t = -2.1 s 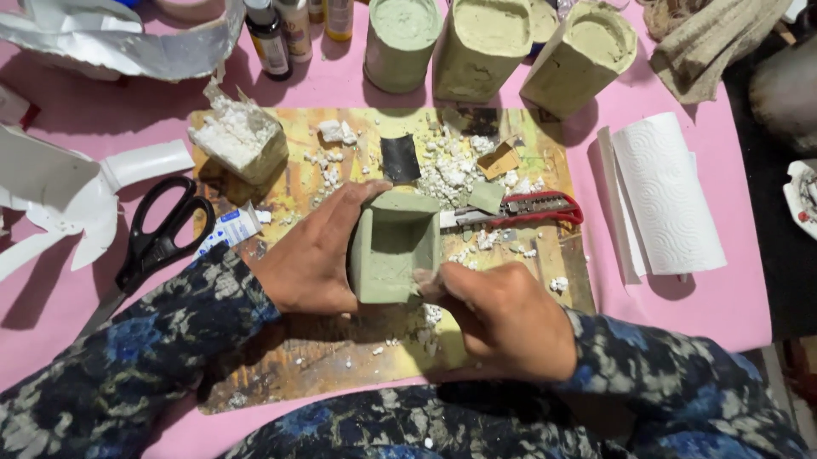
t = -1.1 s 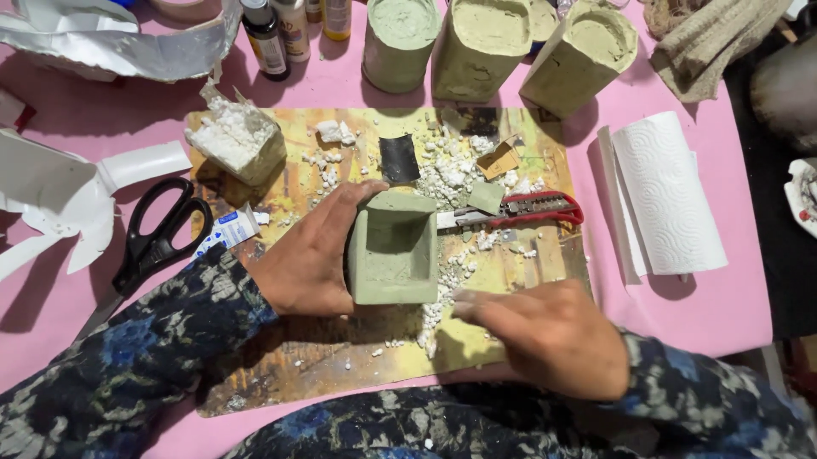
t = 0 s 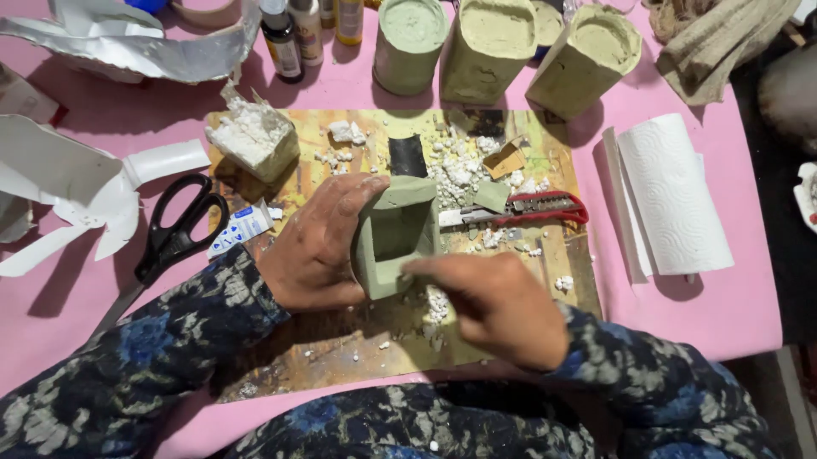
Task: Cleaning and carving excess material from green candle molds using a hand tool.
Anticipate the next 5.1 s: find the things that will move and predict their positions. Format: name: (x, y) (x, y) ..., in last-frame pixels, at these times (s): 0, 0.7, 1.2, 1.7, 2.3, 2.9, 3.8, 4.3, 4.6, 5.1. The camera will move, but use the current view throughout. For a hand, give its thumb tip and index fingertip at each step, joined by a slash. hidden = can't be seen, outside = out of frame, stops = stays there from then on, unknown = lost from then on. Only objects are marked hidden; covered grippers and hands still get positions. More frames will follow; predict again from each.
green block mold with rectangular hollow: (397, 237) (399, 242) (394, 238) (400, 242) (387, 243) (402, 234) (407, 236) (410, 235) (412, 236) (414, 242)
left hand: (379, 283)/(382, 181) (372, 291)/(386, 188) (384, 284)/(389, 196) (387, 288)/(385, 191) (388, 290)/(382, 184) (403, 292)/(402, 208) (396, 284)/(406, 211) (397, 283)/(403, 200) (396, 284)/(402, 195) (401, 285)/(396, 191)
right hand: (453, 305)/(405, 268) (441, 273)/(434, 258) (403, 275)/(406, 271) (443, 284)/(394, 275) (385, 242)/(386, 244) (399, 262)/(389, 263) (403, 253)/(393, 263) (411, 268)/(393, 265) (409, 251)/(392, 243) (418, 277)/(396, 252)

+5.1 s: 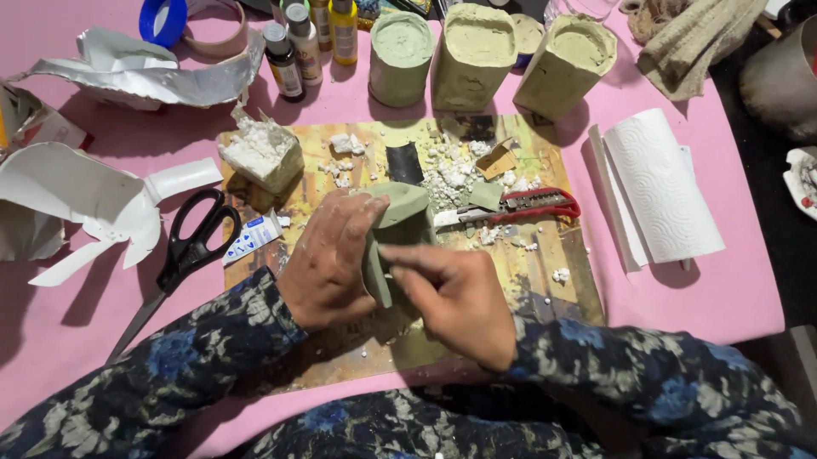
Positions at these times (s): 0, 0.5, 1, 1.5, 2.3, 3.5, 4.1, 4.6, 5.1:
green block mold with rectangular hollow: (398, 238) (387, 241) (376, 250) (373, 251) (378, 253) (385, 253) (386, 256) stops
small piece of sandpaper: (387, 265) (435, 222) hidden hidden hidden hidden hidden (393, 225) (408, 228)
left hand: (390, 281)/(377, 190) (379, 295)/(384, 179) (370, 297)/(385, 183) (370, 303)/(391, 189) (377, 305)/(396, 190) (366, 312)/(392, 195) (375, 309)/(384, 196) (382, 310)/(385, 195) (382, 307)/(384, 195)
right hand: (404, 272)/(382, 249) (467, 224)/(444, 213) (405, 246)/(418, 245) (400, 264)/(417, 256) (409, 263)/(422, 261) (416, 185)/(390, 183) (403, 241)/(413, 230) (398, 236)/(414, 227) (413, 239)/(427, 228)

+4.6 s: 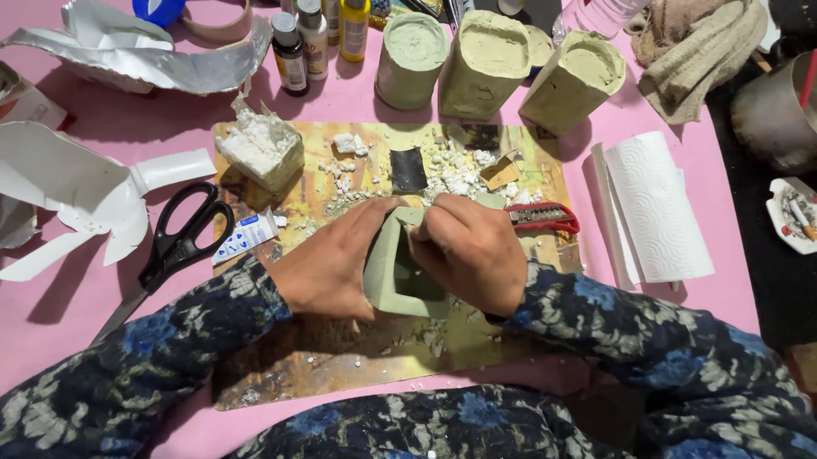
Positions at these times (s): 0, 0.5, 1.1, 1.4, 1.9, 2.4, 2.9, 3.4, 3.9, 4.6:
green block mold with rectangular hollow: (403, 261) (404, 258) (408, 258) (407, 260) (403, 262) (398, 264) (402, 267) (406, 234) (409, 231) (404, 224)
small piece of sandpaper: (411, 229) (426, 234) (430, 235) (487, 210) (486, 213) (401, 216) (408, 220) (518, 221) (451, 200) (466, 181)
left hand: (390, 315)/(400, 198) (391, 312)/(399, 198) (390, 311)/(398, 195) (386, 313)/(401, 202) (378, 325)/(403, 203) (372, 320)/(398, 205) (375, 322)/(401, 205) (394, 302)/(397, 206) (413, 288)/(394, 206) (397, 288)/(370, 188)
right hand: (415, 241)/(434, 233) (429, 245)/(446, 235) (429, 244)/(449, 238) (491, 225)/(514, 224) (489, 219)/(482, 208) (416, 228)/(396, 217) (415, 239)/(393, 220) (516, 231)/(516, 220) (461, 216)/(452, 183) (468, 175)/(474, 174)

